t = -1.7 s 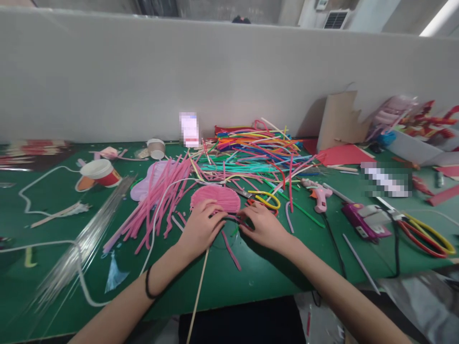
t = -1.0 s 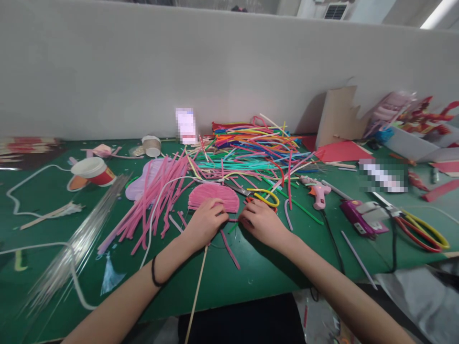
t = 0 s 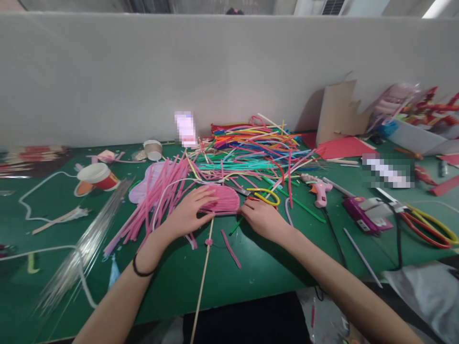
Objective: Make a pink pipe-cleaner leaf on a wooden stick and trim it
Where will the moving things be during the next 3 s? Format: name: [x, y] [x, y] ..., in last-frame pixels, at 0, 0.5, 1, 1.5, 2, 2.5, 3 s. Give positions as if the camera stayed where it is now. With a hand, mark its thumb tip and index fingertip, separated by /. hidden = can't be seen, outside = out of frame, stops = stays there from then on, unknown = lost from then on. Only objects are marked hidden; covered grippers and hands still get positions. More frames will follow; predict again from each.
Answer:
left hand: [212, 213]/[219, 200] [212, 215]/[217, 200] [214, 215]/[220, 200] [221, 211]/[228, 204] [240, 222]/[239, 209] [246, 226]/[238, 208] [244, 225]/[239, 209]
right hand: [246, 214]/[241, 215] [244, 212]/[241, 213] [244, 210]/[242, 212] [247, 209]/[244, 210] [246, 209]/[245, 210] [241, 204]/[231, 201] [247, 202]/[239, 193]

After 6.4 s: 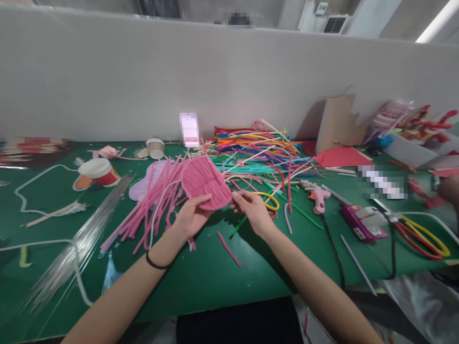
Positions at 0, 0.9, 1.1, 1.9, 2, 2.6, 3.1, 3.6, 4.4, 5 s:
pink pipe-cleaner leaf on a wooden stick: [204, 183] [203, 182] [202, 181] [185, 173] [188, 176] [173, 178] [188, 188] [203, 198] [199, 194] [201, 199]
scissors with yellow and red handles: [263, 199] [263, 199] [263, 199] [254, 198] [254, 199] [248, 201] [283, 186] [306, 185] [272, 191] [262, 195]
left hand: [212, 196]/[212, 185] [220, 199]/[214, 186] [220, 199]/[219, 190] [201, 194]/[205, 189] [199, 195]/[205, 190] [142, 174]/[183, 169] [171, 177]/[199, 185] [182, 182]/[206, 183] [178, 181]/[197, 178] [189, 186]/[199, 175]
right hand: [233, 193]/[232, 199] [230, 198]/[230, 203] [230, 198]/[228, 204] [259, 207]/[261, 199] [257, 206]/[261, 200] [249, 208]/[254, 204] [265, 187]/[268, 191] [307, 181]/[288, 190] [270, 194]/[274, 189] [260, 198]/[263, 188]

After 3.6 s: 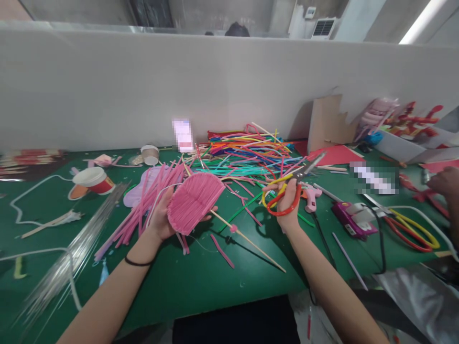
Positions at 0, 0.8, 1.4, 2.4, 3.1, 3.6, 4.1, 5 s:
scissors with yellow and red handles: [289, 184] [260, 192] [252, 196] [250, 193] [250, 190] [250, 190] [250, 187] [252, 184]
left hand: [173, 187]/[198, 186] [170, 186]/[188, 183] [180, 191]/[190, 179] [186, 195]/[194, 190] [187, 195]/[197, 190] [188, 195]/[195, 190] [188, 197]/[193, 195] [188, 197]/[191, 195]
right hand: [292, 181]/[276, 190] [260, 194]/[264, 190] [251, 199]/[254, 189] [252, 197]/[255, 191] [257, 189]/[256, 188] [253, 194]/[256, 186] [249, 200]/[259, 184] [252, 190]/[260, 181]

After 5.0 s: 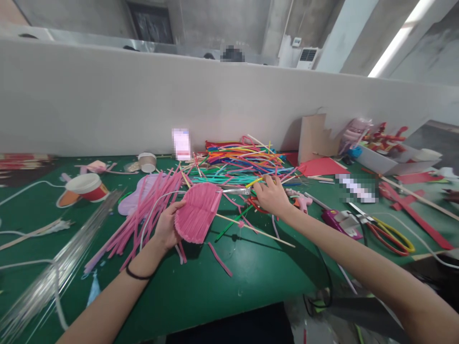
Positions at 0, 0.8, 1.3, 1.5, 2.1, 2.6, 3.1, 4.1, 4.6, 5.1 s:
pink pipe-cleaner leaf on a wooden stick: [197, 212] [198, 212] [199, 213] [198, 215] [200, 218] stops
scissors with yellow and red handles: [250, 192] [248, 194] [251, 196] [252, 195] [240, 195] stops
left hand: [187, 204]/[191, 203] [188, 205]/[194, 200] [190, 204]/[195, 202] [190, 204]/[195, 203] [192, 206]/[198, 205] [195, 208]/[202, 205] stops
right hand: [249, 198]/[256, 189] [253, 200]/[254, 190] [252, 199]/[256, 193] [251, 197]/[259, 194] [228, 204]/[228, 208] [228, 207]/[230, 208] [227, 208]/[228, 211] [229, 207]/[230, 211] [229, 208]/[234, 211] [228, 205]/[230, 211]

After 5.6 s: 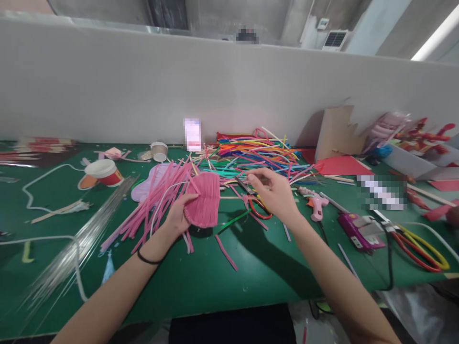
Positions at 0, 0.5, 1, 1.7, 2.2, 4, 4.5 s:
pink pipe-cleaner leaf on a wooden stick: [203, 200] [205, 197] [230, 211] [226, 216] [224, 222] [227, 239] [224, 250]
left hand: [200, 199]/[200, 193] [203, 206]/[204, 191] [214, 199]/[215, 197] [219, 204]/[217, 203] [222, 207]/[222, 207] [224, 209]/[230, 207] [227, 213]/[232, 208]
right hand: [247, 179]/[243, 179] [230, 205]/[229, 213] [252, 192]/[248, 195] [246, 198]/[242, 198] [236, 203]/[239, 205] [244, 194]/[244, 196] [235, 200]/[237, 197]

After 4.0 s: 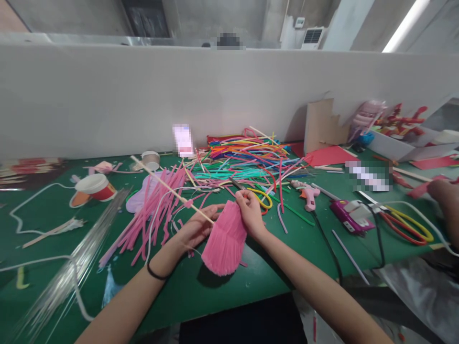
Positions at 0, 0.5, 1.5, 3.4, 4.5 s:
pink pipe-cleaner leaf on a wooden stick: [226, 239] [224, 249] [218, 231] [218, 229] [218, 236]
scissors with yellow and red handles: [257, 197] [257, 197] [250, 196] [246, 200] [239, 205]
left hand: [220, 210]/[226, 207] [224, 214]/[228, 208] [202, 196]/[213, 196] [198, 195]/[205, 198] [200, 197]/[205, 200]
right hand: [238, 193]/[238, 195] [230, 200]/[232, 196] [252, 200]/[257, 198] [239, 205]/[244, 201] [239, 209]/[241, 199]

